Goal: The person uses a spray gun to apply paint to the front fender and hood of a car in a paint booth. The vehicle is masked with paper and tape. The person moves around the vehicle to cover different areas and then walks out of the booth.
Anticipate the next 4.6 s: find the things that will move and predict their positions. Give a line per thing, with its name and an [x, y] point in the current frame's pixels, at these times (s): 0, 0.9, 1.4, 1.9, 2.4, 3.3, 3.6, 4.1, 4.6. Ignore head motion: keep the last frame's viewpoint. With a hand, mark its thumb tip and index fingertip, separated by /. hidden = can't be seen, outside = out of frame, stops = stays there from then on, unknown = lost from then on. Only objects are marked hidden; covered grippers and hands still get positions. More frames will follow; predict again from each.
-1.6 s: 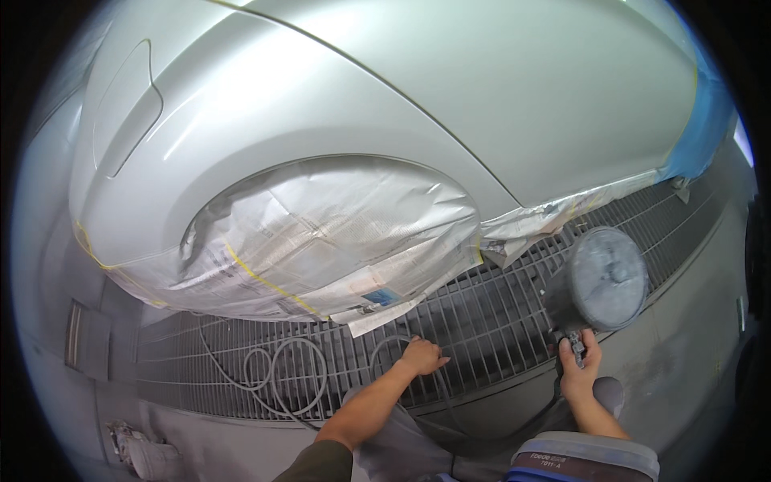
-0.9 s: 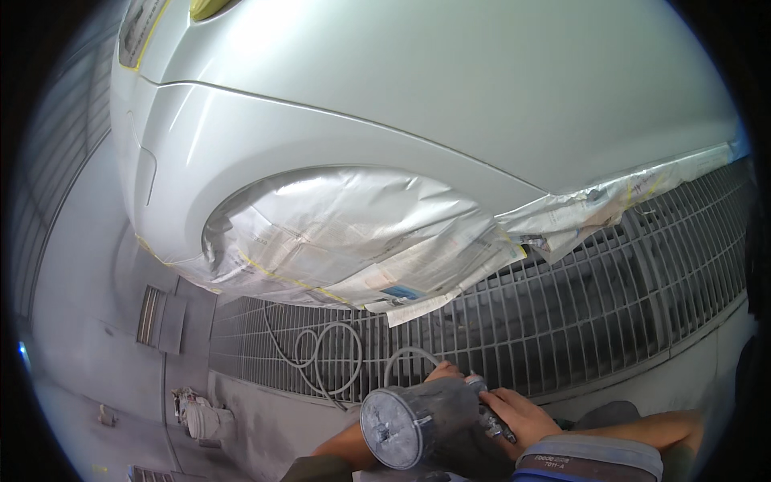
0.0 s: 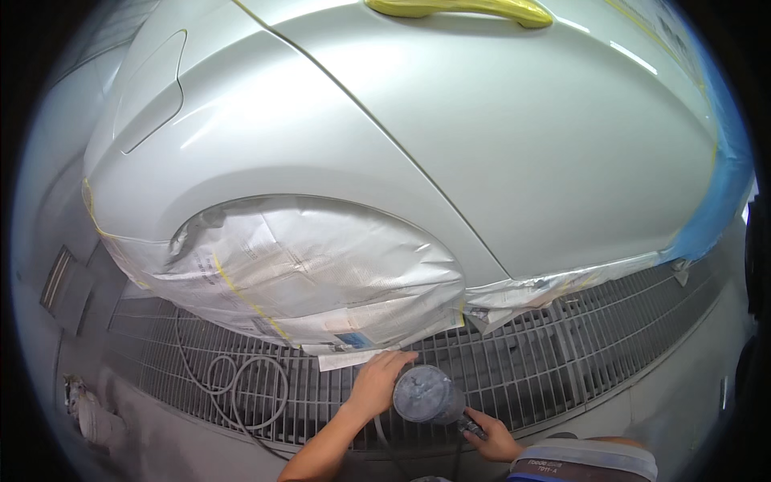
gray spray gun with paint cup: [441, 404] [432, 403] [427, 408] [448, 405] [470, 405] [531, 432] [531, 436] [492, 425] [489, 396]
long gray air hose: [379, 428] [402, 376] stops
left hand: [406, 377]/[416, 357] [294, 442]/[307, 452] [277, 470]/[249, 444] [285, 450]/[261, 416] [352, 426]/[343, 400] [383, 401]/[379, 380] [397, 409]/[386, 392] [395, 425]/[379, 412] [431, 469]/[436, 436]
right hand: [465, 436]/[467, 409] [456, 447]/[458, 424] [452, 457]/[452, 428] [460, 448]/[466, 418] [473, 442]/[481, 416] [498, 461]/[503, 450] [500, 465]/[506, 455] [485, 458]/[499, 430] [482, 440]/[499, 415]

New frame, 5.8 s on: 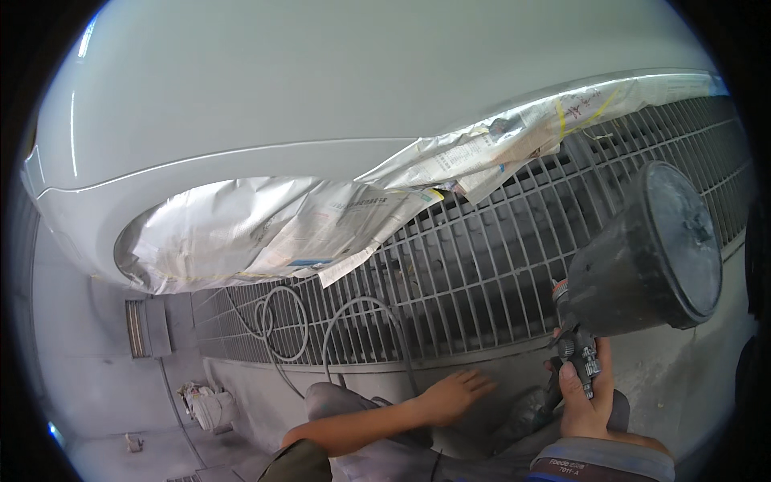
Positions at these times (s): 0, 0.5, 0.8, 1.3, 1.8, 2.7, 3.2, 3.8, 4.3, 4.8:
gray spray gun with paint cup: [608, 289] [593, 278] [542, 263] [575, 276] [512, 282] [436, 308] [421, 339] [418, 318] [390, 335] [401, 385]
long gray air hose: [365, 299] [355, 297] [340, 306] [343, 313] [330, 321] [329, 330] [337, 341] [343, 352] [242, 410] [310, 314]
left hand: [464, 404]/[496, 383] [457, 429]/[479, 409] [474, 429]/[489, 410] [501, 441]/[519, 424] [500, 432]/[506, 417] [501, 435]/[512, 418] [484, 434]/[497, 418] [474, 426]/[485, 409] [532, 433]/[542, 409] [572, 421]/[572, 397]
right hand: [567, 368]/[584, 321] [564, 353]/[573, 304] [525, 340]/[527, 302] [540, 349]/[551, 309] [491, 354]/[515, 311] [442, 364]/[454, 341] [426, 388]/[432, 367] [436, 381]/[446, 347] [443, 382]/[440, 340] [473, 414]/[468, 359]

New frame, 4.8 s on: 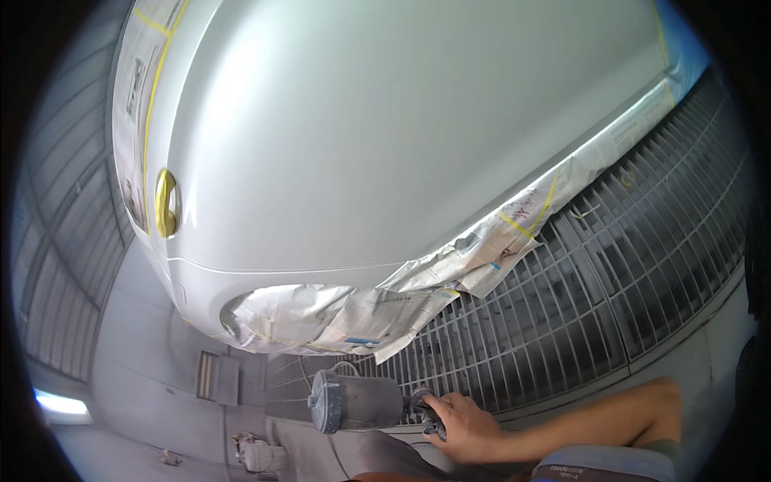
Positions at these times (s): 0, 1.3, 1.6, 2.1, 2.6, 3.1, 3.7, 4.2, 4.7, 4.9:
gray spray gun with paint cup: [379, 405] [371, 378] [372, 380] [392, 362] [411, 360] [413, 330] [50, 150] hidden hidden hidden
long gray air hose: [343, 364] hidden hidden hidden hidden hidden [427, 451] [663, 434] [599, 411] [540, 443]
left hand: [549, 477]/[555, 455] [558, 461]/[565, 439] [558, 464]/[566, 440] [567, 475]/[580, 450] outside/[583, 460] [550, 473]/[562, 442] outside outside outside outside
right hand: [427, 437]/[430, 400] [411, 420]/[404, 405] [410, 415]/[409, 389] [429, 393]/[434, 374] [443, 391]/[448, 376] [448, 372]/[445, 352] unknown

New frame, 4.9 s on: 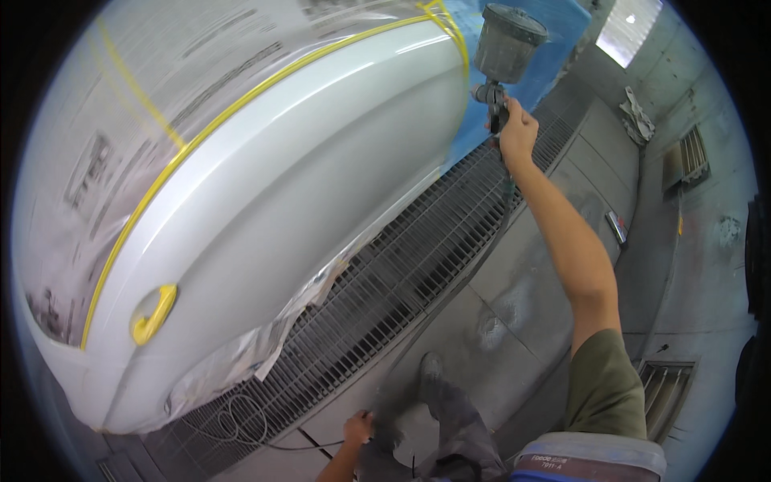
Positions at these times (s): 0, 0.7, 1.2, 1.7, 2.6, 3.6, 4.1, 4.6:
gray spray gun with paint cup: [499, 75] [225, 289] [533, 116] [330, 280] [494, 169] [316, 301] [479, 189] [432, 221]
long gray air hose: [404, 355] [353, 376] [404, 315] [384, 346] [406, 343] [385, 361] [391, 362] [349, 372]
left hand: [373, 415]/[367, 415] [333, 418]/[328, 416] [374, 346]/[370, 342] [363, 374]/[358, 370] [384, 374]/[377, 369] [373, 385]/[365, 380] [373, 385]/[368, 380] [333, 388]/[328, 386]
right hand: [511, 98]/[495, 100] [270, 307]/[259, 300] [539, 134]/[522, 135] [355, 292]/[342, 280] [502, 184]/[485, 184] [338, 309]/[321, 299] [486, 201]/[470, 202] [438, 238]/[424, 237]

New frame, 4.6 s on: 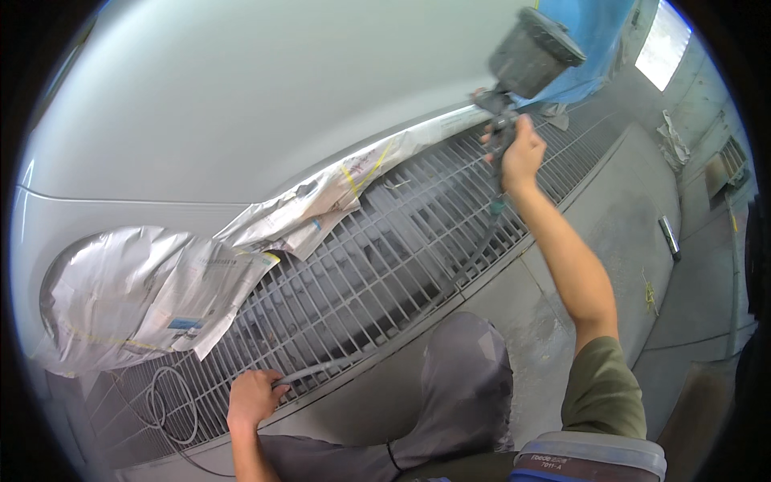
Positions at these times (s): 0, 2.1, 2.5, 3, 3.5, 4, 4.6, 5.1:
gray spray gun with paint cup: [514, 87] [490, 143] [559, 122] [618, 152] [660, 146] [666, 74] [664, 100] [687, 85]
long gray air hose: [323, 368] [330, 347] [356, 299] [358, 343] [467, 394] [525, 268] [623, 188] [644, 66]
left hand: [286, 390]/[279, 383] [256, 376]/[247, 372] [294, 356]/[280, 355] [287, 389]/[280, 380] [375, 444]/[369, 435] [455, 317]/[442, 322] [655, 228]/[633, 222] [691, 128]/[673, 112]
right hand: [523, 116]/[497, 120] [498, 161]/[477, 164] [559, 136]/[543, 138] [616, 174]/[596, 171] [678, 178]/[662, 170] [681, 88]/[667, 87] [679, 108]/[673, 113] [690, 87]/[672, 76]

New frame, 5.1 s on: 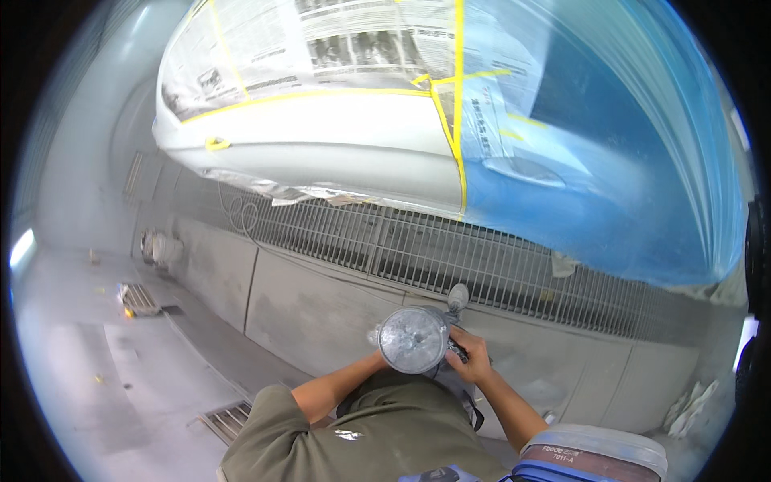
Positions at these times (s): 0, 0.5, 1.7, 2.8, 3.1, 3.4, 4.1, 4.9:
gray spray gun with paint cup: [423, 340] [480, 309] outside outside outside outside [351, 415] [278, 380]
long gray air hose: [349, 280] [236, 223] [521, 436] [533, 380] [534, 318] [542, 318] [458, 327] [301, 270]
left hand: [427, 356]/[436, 338] [492, 341]/[497, 326] outside/[485, 481] outside/[451, 480] [436, 481]/[441, 474] [422, 468]/[423, 465] [365, 408]/[370, 409] [291, 377]/[293, 377]
right hand: [447, 354]/[447, 331] [508, 325]/[499, 302] [525, 442]/[505, 438] [534, 390]/[527, 380] [550, 337]/[546, 329] [579, 326]/[580, 325] [490, 343]/[493, 343] [311, 279]/[317, 283]

